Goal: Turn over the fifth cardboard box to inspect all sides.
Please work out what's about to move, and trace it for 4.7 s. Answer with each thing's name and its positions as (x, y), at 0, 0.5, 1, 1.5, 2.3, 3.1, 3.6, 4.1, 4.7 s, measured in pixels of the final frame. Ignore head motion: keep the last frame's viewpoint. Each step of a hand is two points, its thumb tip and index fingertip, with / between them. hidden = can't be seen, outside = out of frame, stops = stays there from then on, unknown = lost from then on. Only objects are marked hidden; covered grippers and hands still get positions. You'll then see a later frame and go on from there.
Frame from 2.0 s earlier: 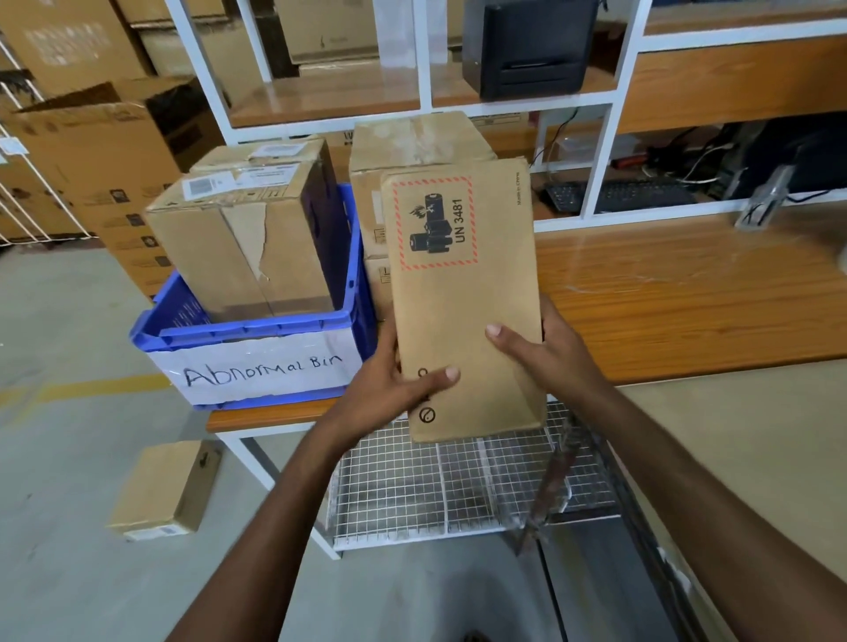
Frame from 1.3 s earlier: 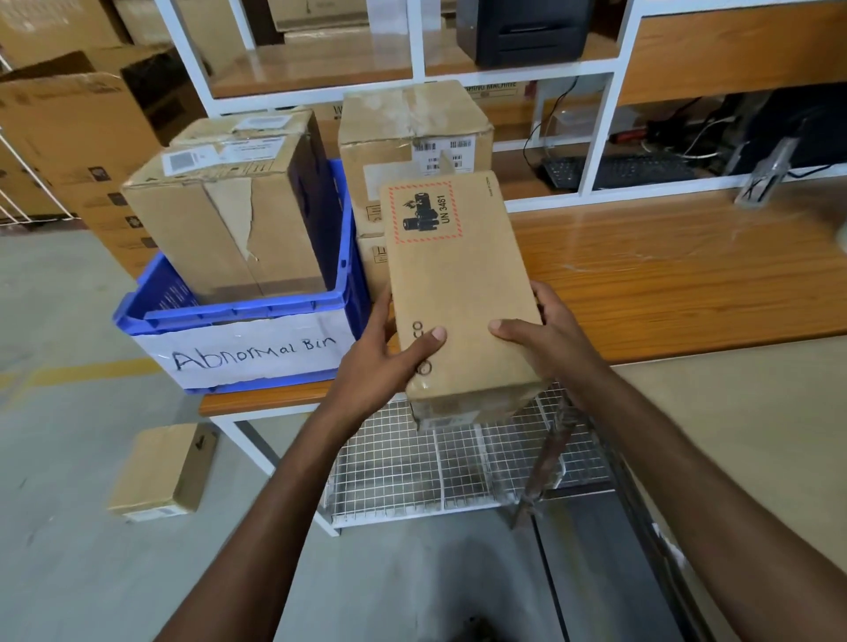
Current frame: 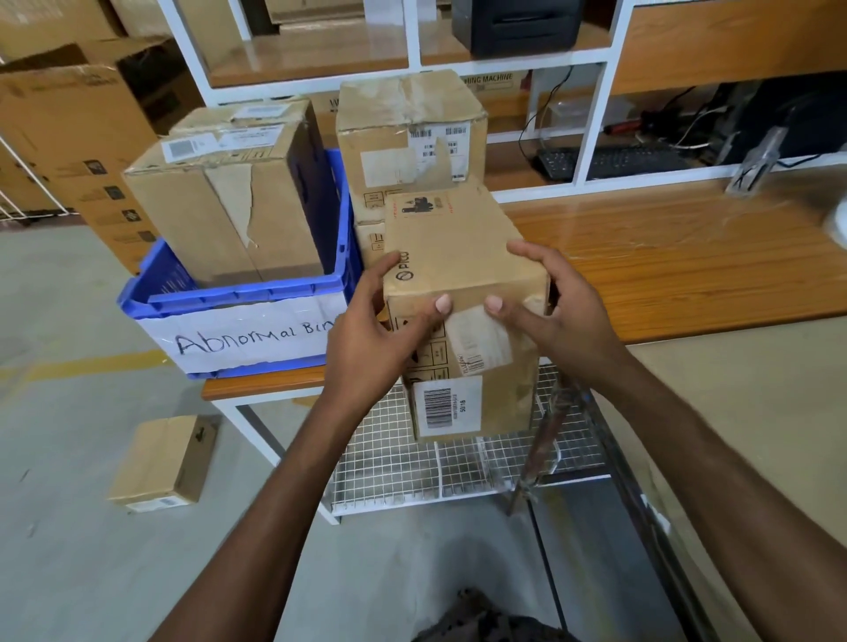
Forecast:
PICO cardboard box with UN 3481 mark: (466, 311) (483, 284) (478, 262) (471, 238) (468, 280) (479, 296) (480, 273) (479, 274) (468, 303)
left hand: (447, 299)/(401, 251) (437, 230)/(391, 204) (453, 253)/(396, 203) (438, 229)/(381, 201) (466, 284)/(426, 219) (456, 241)/(398, 216) (462, 254)/(421, 222) (463, 282)/(418, 249) (464, 303)/(438, 270)
right hand: (488, 299)/(509, 243) (511, 232)/(546, 176) (496, 231)/(535, 179) (487, 241)/(527, 173) (487, 277)/(509, 193) (495, 237)/(520, 197) (496, 241)/(525, 222) (495, 273)/(521, 258) (486, 293)/(518, 239)

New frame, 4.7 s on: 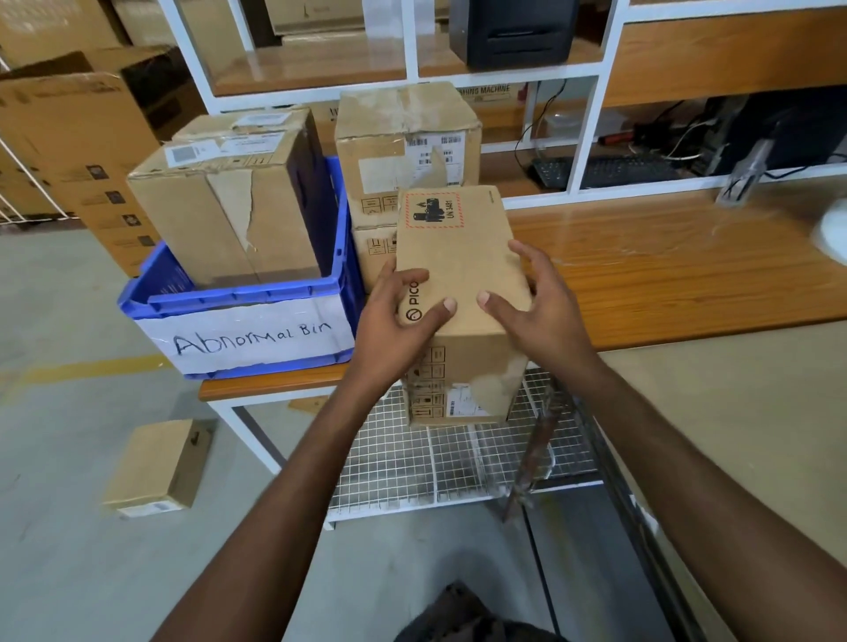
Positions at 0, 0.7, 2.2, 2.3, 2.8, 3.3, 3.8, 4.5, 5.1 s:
PICO cardboard box with UN 3481 mark: (461, 304) (460, 300) (477, 253) (475, 247) (482, 282) (483, 294) (490, 318) (486, 303) (480, 319)
left hand: (456, 303)/(431, 273) (449, 345)/(398, 287) (458, 274)/(401, 225) (461, 263)/(402, 219) (454, 281)/(403, 221) (469, 303)/(426, 234) (458, 245)/(430, 211) (447, 295)/(385, 176) (462, 297)/(394, 219)
right hand: (478, 295)/(509, 243) (472, 344)/(520, 272) (492, 280)/(523, 220) (490, 271)/(525, 216) (522, 280)/(545, 219) (512, 293)/(545, 225) (510, 247)/(543, 185) (498, 283)/(576, 171) (490, 280)/(538, 198)

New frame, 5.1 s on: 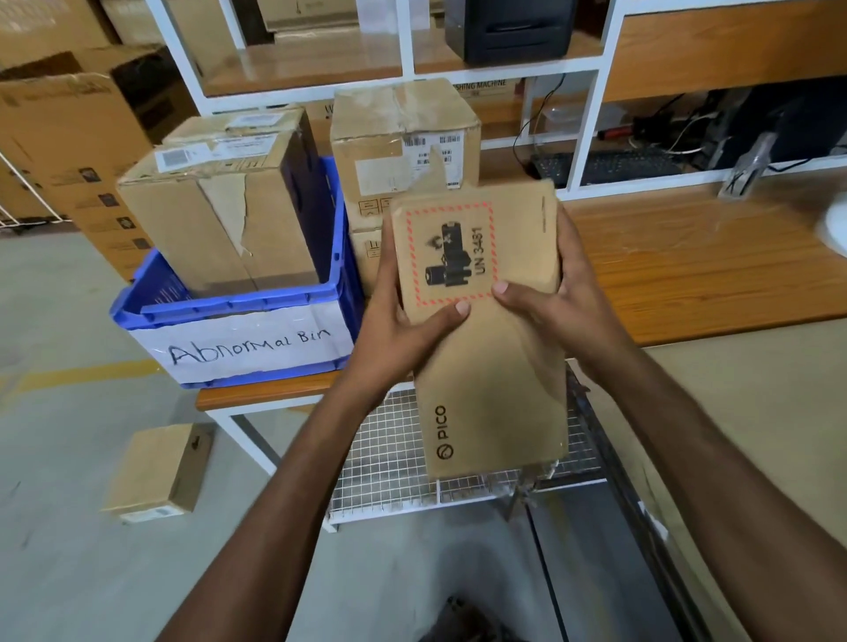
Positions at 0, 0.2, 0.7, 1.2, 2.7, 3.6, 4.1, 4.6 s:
PICO cardboard box with UN 3481 mark: (483, 328) (473, 280) (459, 275) (460, 261) (468, 271) (496, 270) (496, 275) (536, 296)
left hand: (464, 307)/(393, 226) (455, 257)/(386, 201) (444, 272)/(387, 208) (452, 281)/(402, 234) (454, 405)/(405, 294) (476, 383)/(458, 304) (467, 384)/(418, 322) (488, 352)/(466, 301)
right hand: (493, 288)/(541, 203) (480, 259)/(532, 194) (466, 264)/(514, 193) (474, 270)/(503, 247) (489, 412)/(519, 299) (482, 323)/(566, 272) (481, 320)/(563, 278) (584, 298)/(615, 255)

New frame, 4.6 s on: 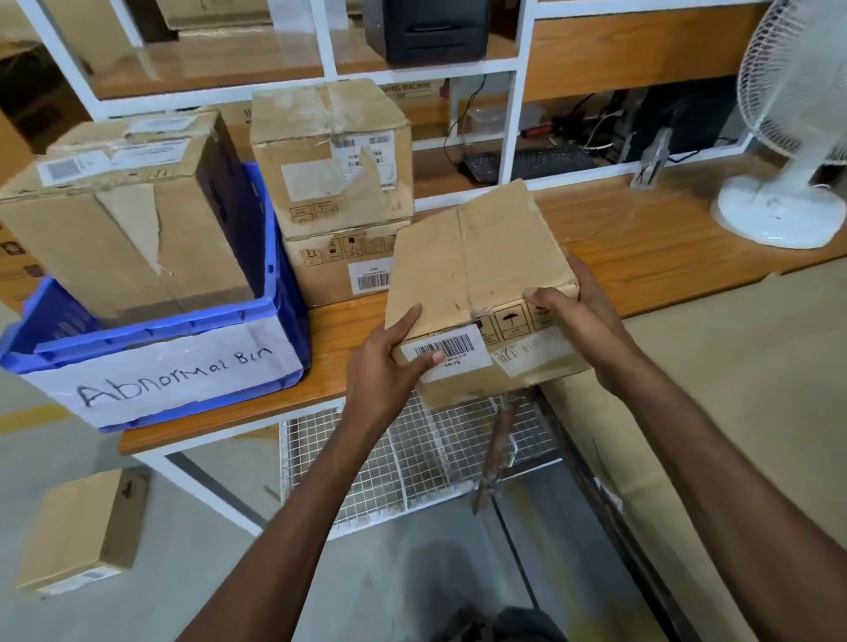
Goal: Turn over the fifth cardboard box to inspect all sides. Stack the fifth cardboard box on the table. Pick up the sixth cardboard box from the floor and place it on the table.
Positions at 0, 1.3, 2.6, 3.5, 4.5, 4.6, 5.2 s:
PICO cardboard box with UN 3481 mark: (483, 291) (501, 223) (462, 192) (459, 217) stops
left hand: (441, 352)/(414, 302) (462, 263)/(453, 235) (427, 251)/(420, 200) (191, 415)/(191, 401) outside outside outside
right hand: (528, 289)/(552, 245) (532, 237)/(555, 225) (492, 204)/(488, 195) (249, 383)/(250, 365) outside outside outside

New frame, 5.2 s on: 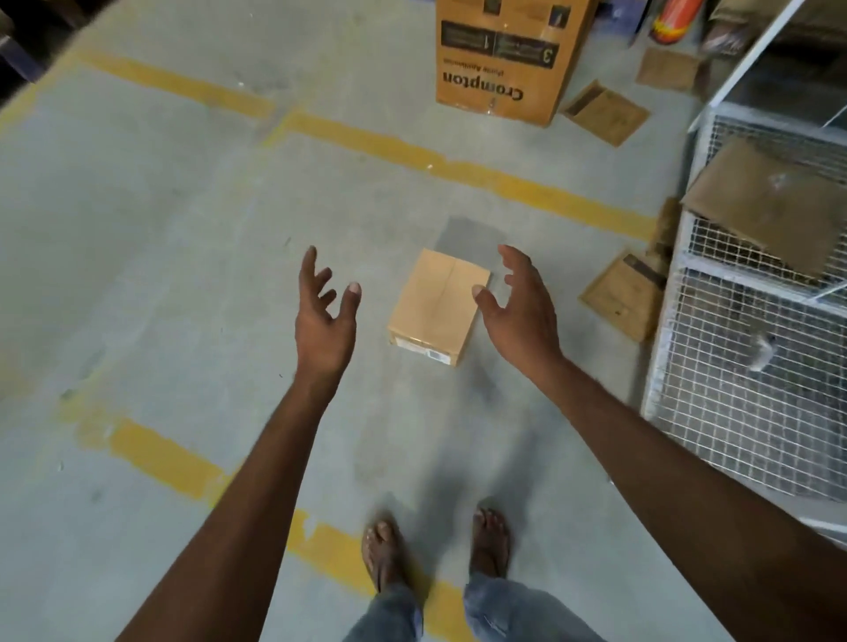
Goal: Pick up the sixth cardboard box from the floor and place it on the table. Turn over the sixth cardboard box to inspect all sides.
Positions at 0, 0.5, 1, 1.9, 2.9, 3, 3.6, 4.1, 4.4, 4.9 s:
plain-topped taped cardboard box with barcode labels: (439, 306) (439, 306) (436, 311) (419, 236) hidden hidden hidden hidden hidden hidden
left hand: (353, 282)/(308, 251) (400, 327)/(392, 310) (412, 326)/(394, 316) (386, 276)/(331, 263) unknown
right hand: (480, 290)/(501, 249) (440, 336)/(454, 318) (440, 338)/(467, 332) (464, 280)/(496, 243) unknown

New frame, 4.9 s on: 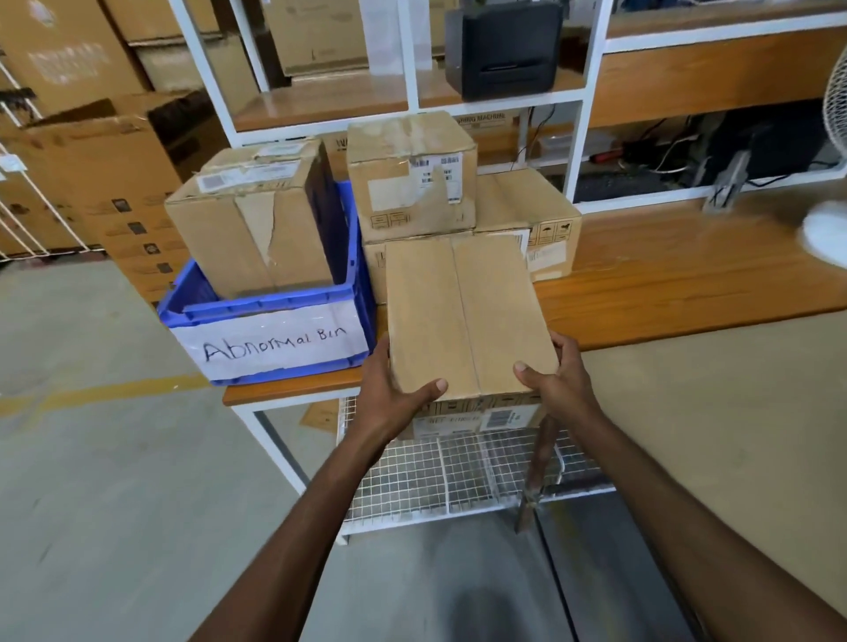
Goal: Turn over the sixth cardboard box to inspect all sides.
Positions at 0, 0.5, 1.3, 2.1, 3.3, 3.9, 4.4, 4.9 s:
plain-topped taped cardboard box with barcode labels: (468, 331) (464, 317) (461, 255) (451, 270) (450, 276) (456, 249) (455, 285) (455, 318)
left hand: (450, 379)/(406, 335) (419, 290)/(389, 301) (423, 191)/(370, 183) (426, 198)/(375, 176) (436, 309)/(375, 280) (433, 292)/(376, 263) (445, 318)/(382, 278) (448, 330)/(411, 299)
right hand: (513, 364)/(542, 334) (487, 286)/(516, 276) (490, 180)/(527, 191) (479, 187)/(520, 166) (473, 305)/(522, 265) (494, 277)/(539, 242) (485, 306)/(522, 247) (482, 323)/(496, 290)

